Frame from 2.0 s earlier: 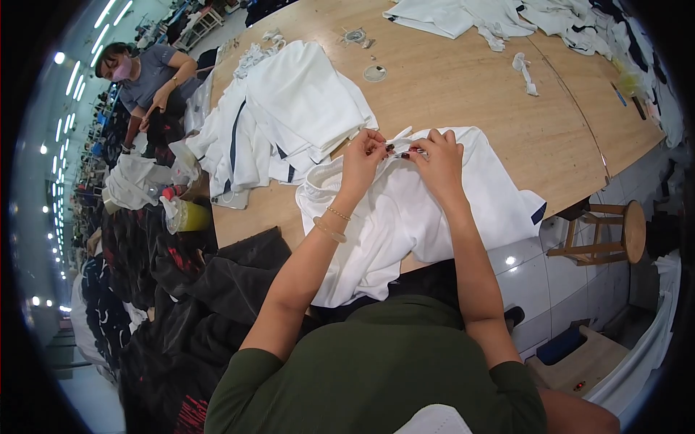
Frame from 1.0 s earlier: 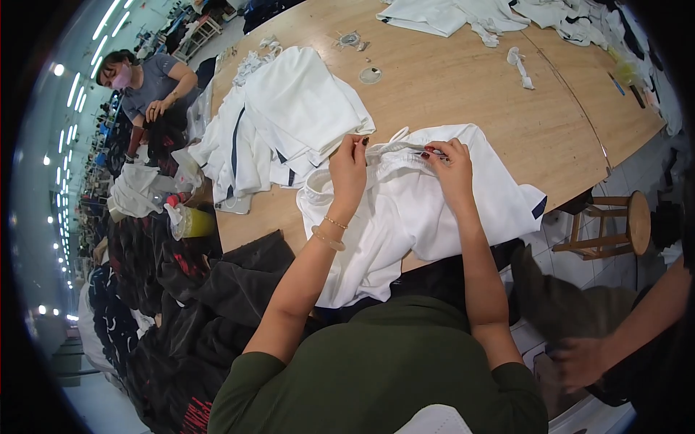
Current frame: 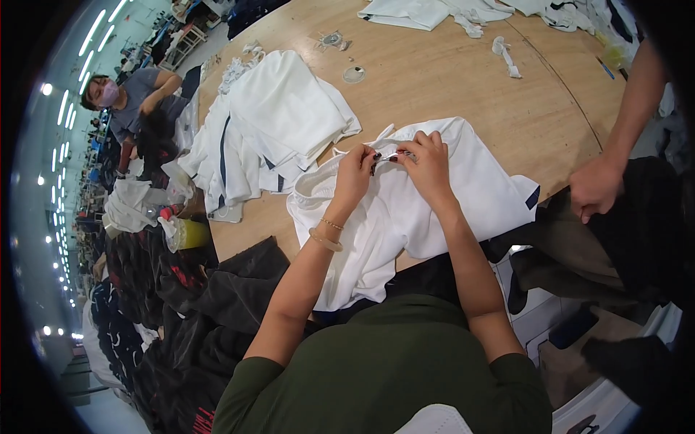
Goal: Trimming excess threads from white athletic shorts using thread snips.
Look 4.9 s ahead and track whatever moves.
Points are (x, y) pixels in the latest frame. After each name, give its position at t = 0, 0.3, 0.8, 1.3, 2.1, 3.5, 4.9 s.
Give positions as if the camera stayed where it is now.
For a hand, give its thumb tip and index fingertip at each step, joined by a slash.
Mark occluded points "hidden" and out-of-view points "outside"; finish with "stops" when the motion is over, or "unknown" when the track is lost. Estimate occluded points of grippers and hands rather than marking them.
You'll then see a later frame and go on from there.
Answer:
white athletic shorts with drawstring: (400, 202) (395, 202) (416, 198) (407, 194) (405, 201) (405, 201) (401, 209)
red-handled metal thread snips: (401, 154) (385, 152) (391, 139) (399, 142) (424, 129) (361, 111) (410, 145)
left hand: (371, 154)/(371, 158) (353, 151)/(356, 154) (389, 202)/(385, 208) (455, 345)/(470, 346) (433, 326)/(449, 333) (456, 361)/(460, 360) (384, 171)/(380, 166)
right hand: (397, 157)/(401, 151) (382, 156)/(387, 152) (387, 144)/(389, 137) (387, 147)/(389, 143) (422, 131)/(416, 127) (365, 114)/(361, 115) (419, 134)/(401, 137)

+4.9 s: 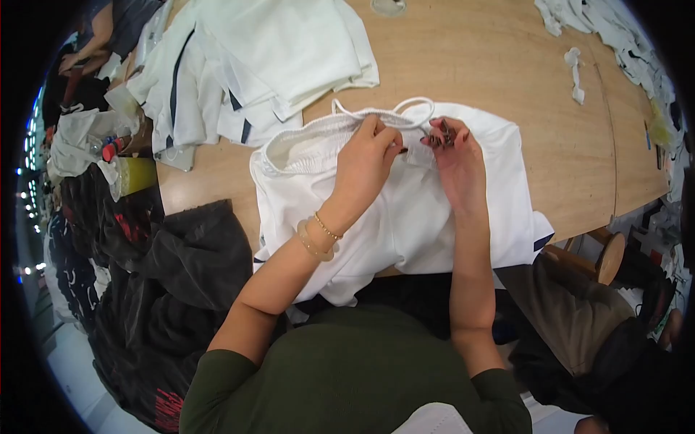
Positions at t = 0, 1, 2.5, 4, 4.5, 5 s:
red-handled metal thread snips: (446, 136) (455, 140) (428, 129) (431, 136) (428, 137) (442, 135)
left hand: (396, 148)/(393, 139) (393, 121)/(391, 119) (390, 113)/(386, 115) (366, 133)/(368, 130) (368, 130)/(370, 129) (385, 151)/(389, 140)
right hand: (466, 128)/(438, 118) (448, 143)/(454, 135) (420, 135)/(429, 129) (424, 140)/(432, 130) (421, 144)/(429, 130) (438, 142)/(442, 129)

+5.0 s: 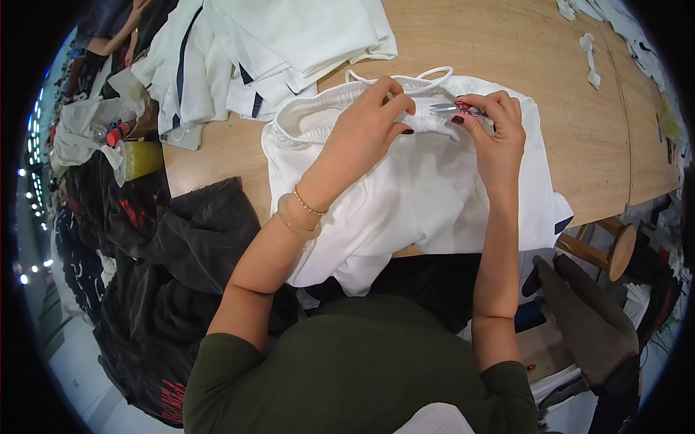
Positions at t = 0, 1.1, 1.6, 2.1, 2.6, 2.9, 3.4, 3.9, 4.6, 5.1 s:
red-handled metal thread snips: (462, 109) hidden (442, 110) (448, 105) (444, 102) (438, 95) (457, 92) (500, 97) (446, 157) (506, 156)
left hand: (402, 125)/(406, 113) (401, 132)/(396, 127) (394, 109)/(398, 103) (380, 102)/(379, 97) (389, 100)/(392, 95) (387, 95)/(391, 92) (346, 75)/(354, 64) (411, 154)/(422, 147) (405, 122)/(421, 125) (397, 121)/(411, 113)

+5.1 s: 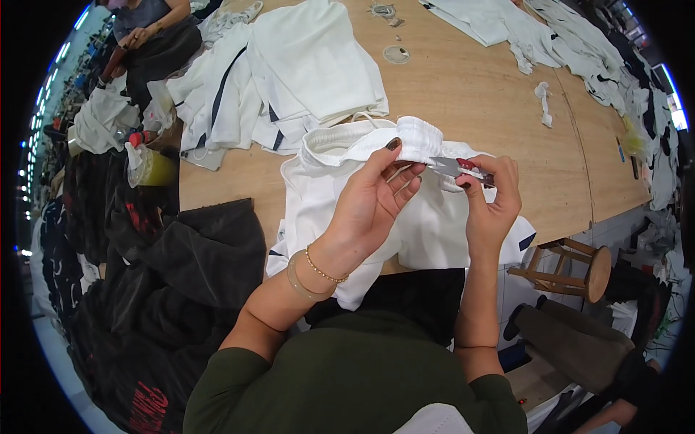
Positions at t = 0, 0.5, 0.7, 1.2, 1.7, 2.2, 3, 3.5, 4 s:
red-handled metal thread snips: (464, 169) (458, 171) (454, 175) (462, 172) (478, 173) (486, 160) (463, 185) (481, 174) (480, 161)
left hand: (392, 148)/(400, 146) (397, 156)/(413, 156) (396, 157)/(412, 157) (399, 159)/(416, 163) (406, 163)/(421, 168) (410, 169)/(419, 171) (401, 169)/(417, 174) (402, 170)/(419, 175) (396, 166)/(410, 169)
right hand: (456, 171)/(469, 166) (443, 176)/(463, 169) (444, 180)/(463, 172) (444, 180)/(470, 166) (440, 183)/(460, 155) (472, 170)/(484, 161) (445, 192)/(468, 178) (460, 179)/(479, 168) (473, 166)/(475, 164)

